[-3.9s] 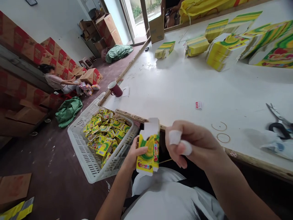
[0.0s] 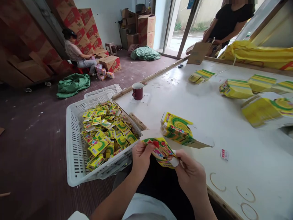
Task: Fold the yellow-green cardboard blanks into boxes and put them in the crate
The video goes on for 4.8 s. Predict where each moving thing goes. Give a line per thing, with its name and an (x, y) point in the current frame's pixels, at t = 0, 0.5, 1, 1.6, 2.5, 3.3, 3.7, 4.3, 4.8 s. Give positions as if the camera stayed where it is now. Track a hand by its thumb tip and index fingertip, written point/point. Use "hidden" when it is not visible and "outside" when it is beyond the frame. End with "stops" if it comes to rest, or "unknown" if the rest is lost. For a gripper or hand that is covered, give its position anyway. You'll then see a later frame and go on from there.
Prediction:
yellow-green cardboard box blank: (159, 150) (171, 151) (179, 158) (165, 155) hidden hidden hidden hidden hidden
yellow-green cardboard box blank: hidden hidden hidden hidden (178, 123) (156, 143) (164, 153) (174, 159) (162, 152)
left hand: (155, 141)/(156, 143) (170, 166)/(168, 143) (171, 169)/(173, 149) (162, 161)/(163, 146) (139, 135)/(127, 121) unknown
right hand: (172, 155)/(169, 156) (182, 155)/(206, 136) (177, 151)/(166, 137) (171, 159)/(167, 145) (191, 135)/(193, 124) (166, 157)/(163, 151) (177, 161)/(166, 160) (172, 162)/(169, 140) (169, 161)/(162, 151)

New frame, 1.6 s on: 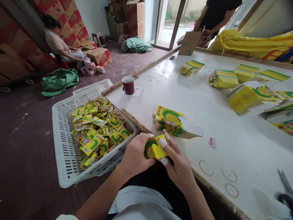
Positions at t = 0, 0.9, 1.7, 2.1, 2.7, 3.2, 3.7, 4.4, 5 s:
yellow-green cardboard box blank: hidden (168, 116) (146, 138) (154, 147) (164, 152) (153, 146) (152, 147) (152, 144) (142, 135)
left hand: (153, 155)/(154, 140) (130, 131)/(116, 117) unknown
right hand: (161, 152)/(157, 139) (181, 127)/(182, 116) (156, 151)/(153, 146) (167, 153)/(156, 154) (162, 155)/(159, 134) (160, 154)/(153, 145) (157, 157)/(153, 147) (161, 154)/(159, 146) (159, 146)/(171, 127)

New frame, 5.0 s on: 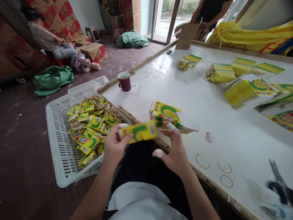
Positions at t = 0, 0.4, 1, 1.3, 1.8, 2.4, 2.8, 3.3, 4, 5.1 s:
yellow-green cardboard box blank: hidden (168, 109) (134, 141) (149, 137) (145, 138) (155, 143) (161, 145) (156, 150) (156, 149) (154, 145)
left hand: (129, 131)/(124, 126) (117, 126)/(109, 120) (125, 143)/(133, 130) (145, 134)/(144, 132) (155, 141)/(148, 134) (122, 134)/(145, 126) (159, 163)/(157, 139) (157, 160)/(159, 142) (152, 157)/(154, 141) (151, 137)/(144, 132)
right hand: (157, 142)/(168, 123) (178, 119)/(180, 112) (136, 158)/(140, 146) (149, 149)/(151, 146) (150, 150)/(146, 140) (167, 146)/(158, 146) (166, 147)/(180, 127) (157, 155)/(154, 136) (159, 157)/(156, 151) (158, 153)/(160, 143)

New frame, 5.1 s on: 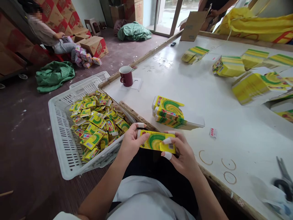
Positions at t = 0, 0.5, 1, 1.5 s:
yellow-green cardboard box blank: (157, 141) (153, 141) (134, 127) hidden
left hand: (154, 133)/(146, 128) (151, 134)/(146, 132) (125, 124)/(122, 122) (133, 127)/(129, 121)
right hand: (161, 150)/(163, 140) (161, 146)/(161, 129) (163, 135)/(173, 117) (179, 117)/(191, 108)

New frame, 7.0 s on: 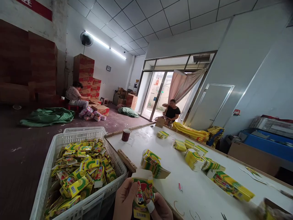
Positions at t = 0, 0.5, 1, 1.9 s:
yellow-green cardboard box blank: (142, 194) (151, 180) (158, 168) (173, 185)
left hand: (138, 181)/(139, 188) (126, 173)/(131, 174) unknown

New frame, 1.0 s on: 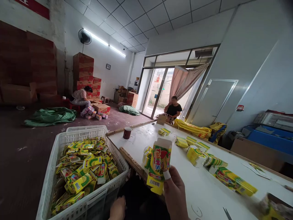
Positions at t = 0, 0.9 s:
yellow-green cardboard box blank: (159, 165) (175, 181)
right hand: (163, 170)/(161, 167) (178, 184)/(180, 186)

